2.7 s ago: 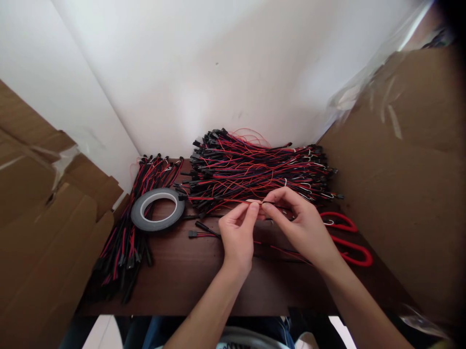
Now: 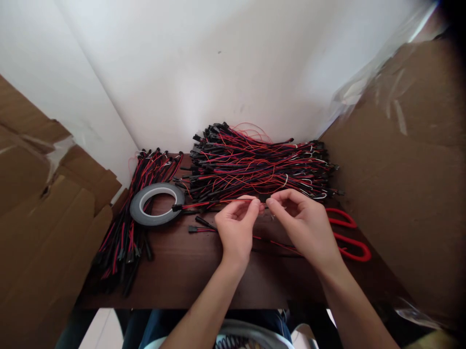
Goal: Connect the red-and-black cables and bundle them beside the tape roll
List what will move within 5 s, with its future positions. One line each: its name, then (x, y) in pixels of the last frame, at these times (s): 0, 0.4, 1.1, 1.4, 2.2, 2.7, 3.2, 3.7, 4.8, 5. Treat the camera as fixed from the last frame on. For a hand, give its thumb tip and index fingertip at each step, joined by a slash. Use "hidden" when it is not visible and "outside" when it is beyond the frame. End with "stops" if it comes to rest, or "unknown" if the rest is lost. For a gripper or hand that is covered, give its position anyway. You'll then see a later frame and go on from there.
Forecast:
left hand: (261, 200)/(258, 200) (260, 199)/(257, 199) (260, 198)/(258, 197) (262, 199)/(261, 198) (261, 199)/(262, 197) (262, 199)/(261, 197) (262, 201)/(264, 201) (264, 203)/(268, 204) (262, 201)/(267, 204) (267, 202)/(267, 197)

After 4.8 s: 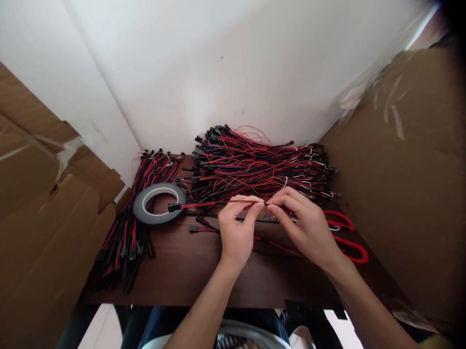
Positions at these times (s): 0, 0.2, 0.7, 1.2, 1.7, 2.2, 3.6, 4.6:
red-and-black cable with connectors: (265, 204) (266, 201) (264, 203) (261, 205) (255, 220) (253, 226) (244, 230) (252, 224)
left hand: (261, 201)/(266, 204) (266, 203)/(266, 197) (263, 202)/(265, 204) (211, 183)/(217, 190) (197, 212)/(195, 211) (188, 228)/(187, 225) (188, 229)/(190, 229) (180, 230)/(182, 219)
right hand: (269, 206)/(267, 210) (268, 204)/(266, 208) (267, 207)/(265, 211) (275, 208)/(276, 214) (270, 223)/(266, 224) (264, 229)/(260, 227) (255, 228)/(255, 233) (302, 226)/(297, 224)

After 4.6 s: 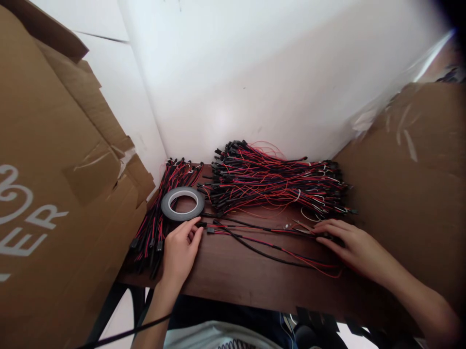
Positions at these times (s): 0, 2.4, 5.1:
left hand: (200, 228)/(202, 219) (233, 236)/(242, 232) (242, 200)/(247, 195)
right hand: (316, 237)/(311, 235) (346, 244)/(334, 238) unknown

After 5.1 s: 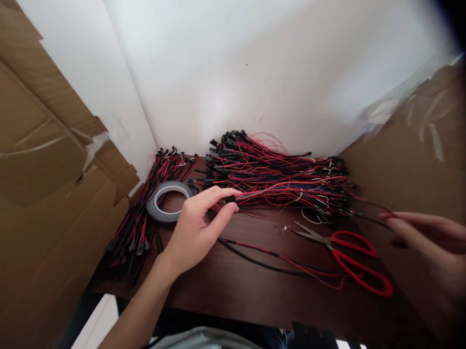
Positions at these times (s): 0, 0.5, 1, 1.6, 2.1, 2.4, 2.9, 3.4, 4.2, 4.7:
red-and-black cable with connectors: (306, 191) (286, 211) (283, 209) (285, 210) (283, 210) (279, 211) (278, 215) (278, 218) (281, 219) (280, 221)
left hand: (235, 203)/(242, 196) (247, 211)/(251, 209) (244, 208)/(250, 203) (244, 205)/(246, 197) (242, 205)/(245, 201) (241, 206)/(245, 202) (242, 206)/(243, 206) (247, 212)/(250, 213) (246, 214)/(247, 211) (244, 214)/(240, 220)

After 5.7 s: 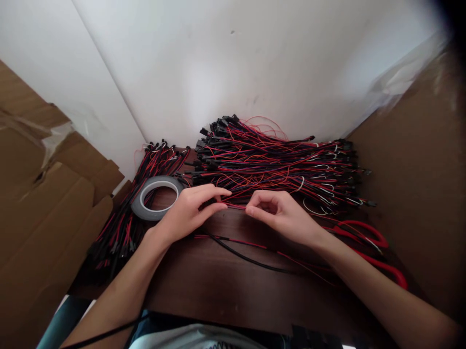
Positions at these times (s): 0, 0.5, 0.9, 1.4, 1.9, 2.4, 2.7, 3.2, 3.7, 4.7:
red-and-black cable with connectors: (277, 212) (274, 212) (269, 227) (263, 237) (261, 240) (262, 244) stops
left hand: (227, 206)/(232, 198) (227, 207)/(230, 206) (218, 223)/(222, 221) (193, 240)/(198, 227) (194, 243)/(199, 237) (192, 241)/(198, 236) (191, 241)/(197, 236) (191, 240)/(198, 235) (213, 245)/(221, 236) (230, 271)/(230, 267)
right hand: (244, 208)/(249, 217) (245, 207)/(247, 215) (239, 220)/(242, 229) (229, 233)/(232, 243) (226, 238)/(228, 247) (229, 244)/(231, 251) (230, 245)/(232, 253) (231, 246)/(234, 256) (230, 245)/(234, 255) (232, 240)/(232, 248)

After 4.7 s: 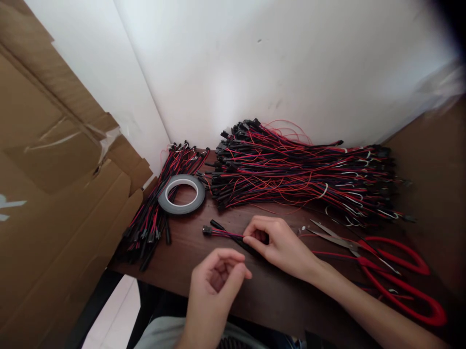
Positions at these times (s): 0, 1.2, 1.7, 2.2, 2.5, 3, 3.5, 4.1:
red-and-black cable with connectors: (280, 246) (290, 231) (289, 233) (286, 233) (280, 232) (278, 230) (282, 229) (282, 230)
small piece of black tape: hidden hidden hidden (309, 237) (256, 206) (258, 205) (259, 210) (259, 215)
left hand: (246, 264)/(245, 261) (266, 214)/(262, 213) (258, 211)/(258, 210) (257, 211)/(258, 213) (256, 212)/(257, 213) (255, 212)/(256, 211) (260, 215)/(259, 217) (265, 218)/(261, 218)
right hand: (247, 237)/(248, 245) (303, 256)/(297, 256) (319, 340)/(318, 348) (322, 245)/(322, 241) (258, 211)/(258, 202) (260, 205)/(256, 196) (258, 209)/(256, 202) (259, 213)/(263, 210)

